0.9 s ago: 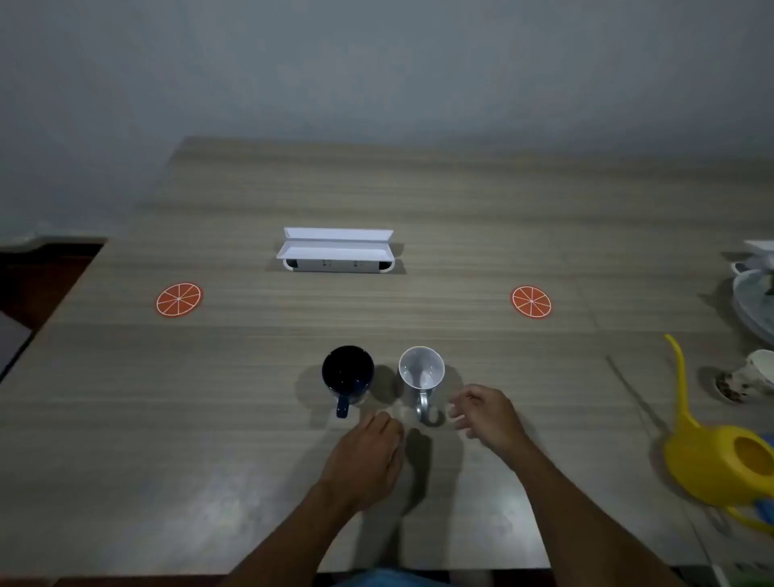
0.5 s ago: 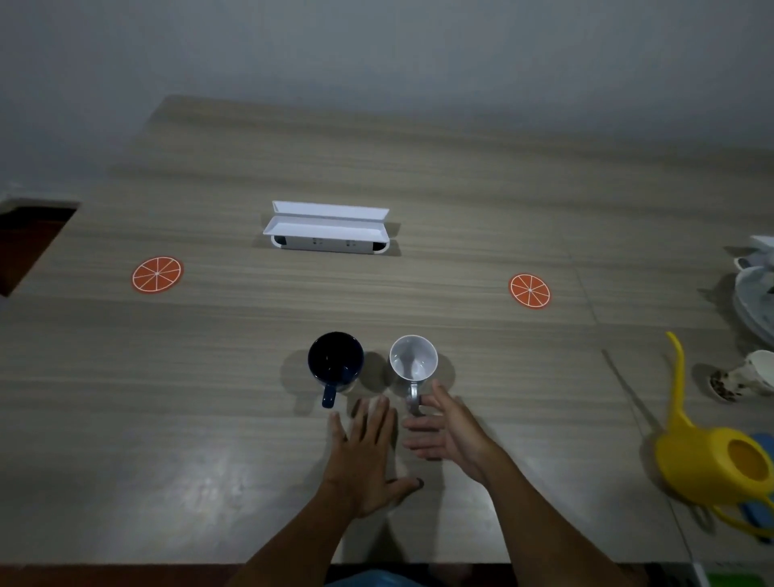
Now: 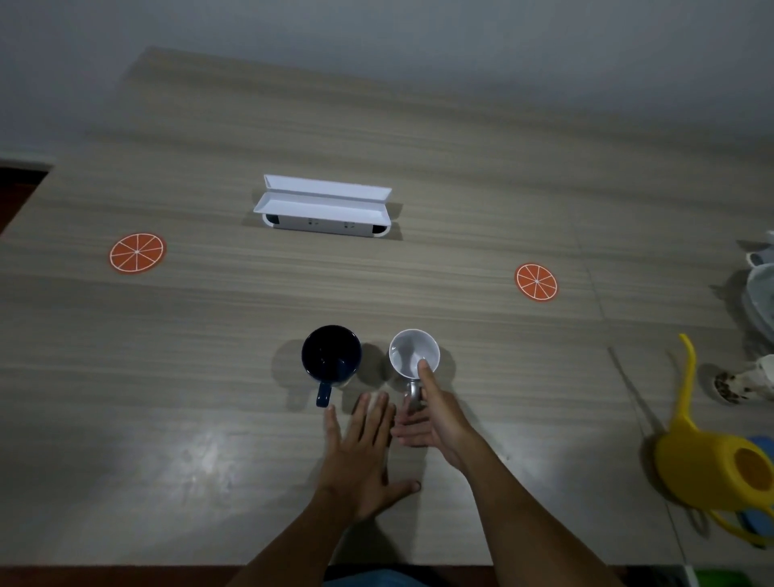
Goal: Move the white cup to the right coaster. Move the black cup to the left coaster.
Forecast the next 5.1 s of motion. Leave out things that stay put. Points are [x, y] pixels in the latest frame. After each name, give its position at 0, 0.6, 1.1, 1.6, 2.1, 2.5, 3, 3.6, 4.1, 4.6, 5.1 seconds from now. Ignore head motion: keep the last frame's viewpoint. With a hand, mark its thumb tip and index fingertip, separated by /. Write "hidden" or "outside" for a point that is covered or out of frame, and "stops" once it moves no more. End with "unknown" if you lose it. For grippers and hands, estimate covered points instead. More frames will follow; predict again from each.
white cup with silver exterior: [414, 359] [454, 363] [519, 338] [554, 296] [567, 253] [560, 255] [559, 257] [558, 264] stops
left hand: [421, 481]/[388, 412] [420, 480]/[385, 415] [478, 418]/[446, 358] [508, 367]/[472, 319] [505, 368]/[469, 322] [504, 367]/[469, 322] [504, 364]/[469, 320] [425, 464]/[411, 411] [338, 440]/[330, 410] [319, 386]/[339, 404] [325, 367]/[344, 389]
right hand: [421, 361]/[399, 410] [473, 368]/[448, 408] [537, 350]/[503, 382] [568, 308]/[541, 329] [577, 262]/[556, 285] [571, 264]/[548, 284] [567, 268]/[544, 284] [462, 409]/[467, 393] [389, 450]/[420, 403] stops

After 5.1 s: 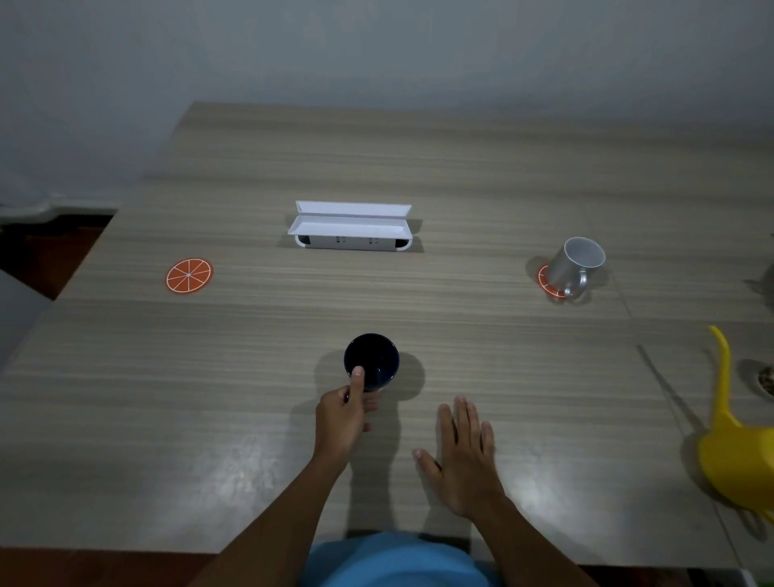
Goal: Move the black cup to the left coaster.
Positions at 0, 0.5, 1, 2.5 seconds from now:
black cup: [371, 363] [338, 360] [241, 354] [164, 250]
left hand: [357, 367]/[375, 388] [322, 365]/[349, 384] [224, 366]/[254, 378] [151, 253]/[176, 264]
right hand: [418, 447]/[447, 403] [410, 444]/[433, 399] [306, 412]/[324, 366] [242, 365]/[262, 333]

